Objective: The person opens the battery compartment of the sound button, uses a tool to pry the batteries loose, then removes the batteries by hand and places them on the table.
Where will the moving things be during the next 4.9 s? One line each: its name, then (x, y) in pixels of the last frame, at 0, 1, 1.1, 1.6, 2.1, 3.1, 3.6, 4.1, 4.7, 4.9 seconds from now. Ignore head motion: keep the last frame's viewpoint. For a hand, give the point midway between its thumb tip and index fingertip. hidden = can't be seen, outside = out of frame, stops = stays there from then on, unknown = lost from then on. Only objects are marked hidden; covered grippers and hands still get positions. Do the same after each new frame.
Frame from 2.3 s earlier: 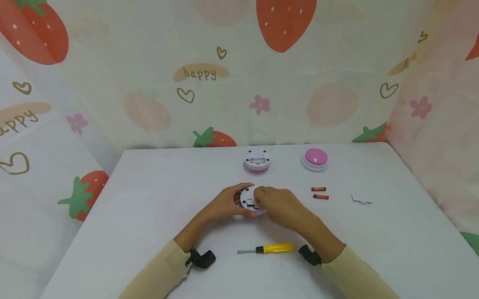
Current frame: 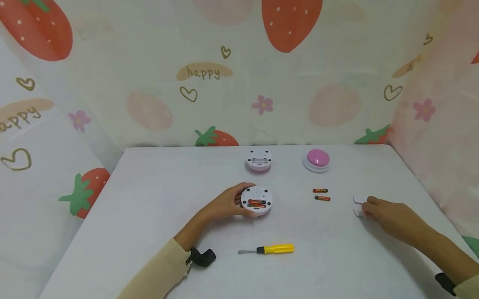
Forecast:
yellow-handled screwdriver: (268, 249) (268, 249) (268, 249) (267, 248) (266, 248) (281, 197) (282, 192) stops
right hand: (356, 212) (283, 230) (276, 234) (267, 241) (263, 243) (277, 198) (278, 192) stops

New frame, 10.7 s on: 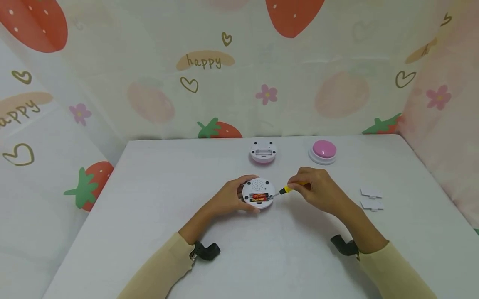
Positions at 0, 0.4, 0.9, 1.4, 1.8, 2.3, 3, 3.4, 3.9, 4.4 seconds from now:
yellow-handled screwdriver: (288, 189) (290, 191) (301, 201) (275, 234) (268, 239) (268, 243) stops
orange and black battery: (260, 195) (260, 195) (260, 195) (260, 195) (260, 195) (260, 195) (259, 196) (260, 196) (279, 190) (307, 196)
right hand: (283, 186) (285, 190) (296, 202) (275, 231) (267, 236) (263, 231) (261, 193) (261, 193) (280, 190) (306, 196)

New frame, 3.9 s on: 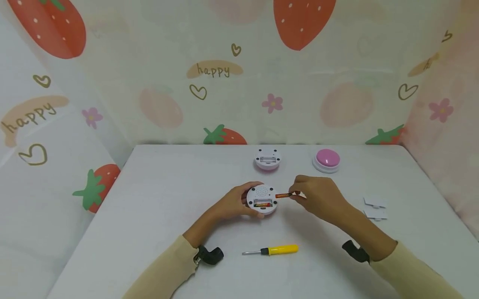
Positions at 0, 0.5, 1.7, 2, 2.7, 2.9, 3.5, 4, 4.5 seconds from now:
orange and black battery: (284, 195) (312, 202) (330, 207) stops
right hand: (284, 196) (310, 202) (327, 205) (326, 204) (308, 198) (297, 196) (268, 199) (262, 203) (261, 202)

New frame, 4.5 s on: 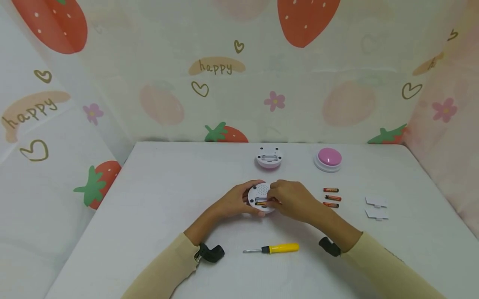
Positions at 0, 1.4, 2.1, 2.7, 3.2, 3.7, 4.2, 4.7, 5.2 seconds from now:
orange and black battery: (264, 203) (297, 205) (315, 212) (326, 214) (331, 214) (335, 214) (334, 214) hidden hidden
right hand: (263, 200) (295, 204) (312, 212) (321, 211) (326, 212) (329, 212) (328, 210) (292, 199) (268, 195)

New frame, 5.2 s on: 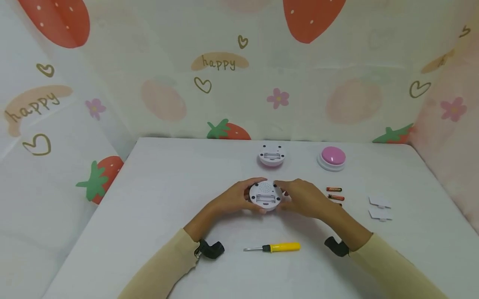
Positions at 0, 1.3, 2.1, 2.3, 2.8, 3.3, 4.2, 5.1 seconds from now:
white round sound button: (265, 195) (227, 151) (223, 156) stops
left hand: (261, 191) (226, 151) (221, 154) (220, 155) (219, 150) (238, 146) (304, 157) (315, 167)
right hand: (270, 193) (233, 156) (229, 162) (229, 163) (233, 159) (250, 159) (311, 155) (327, 154)

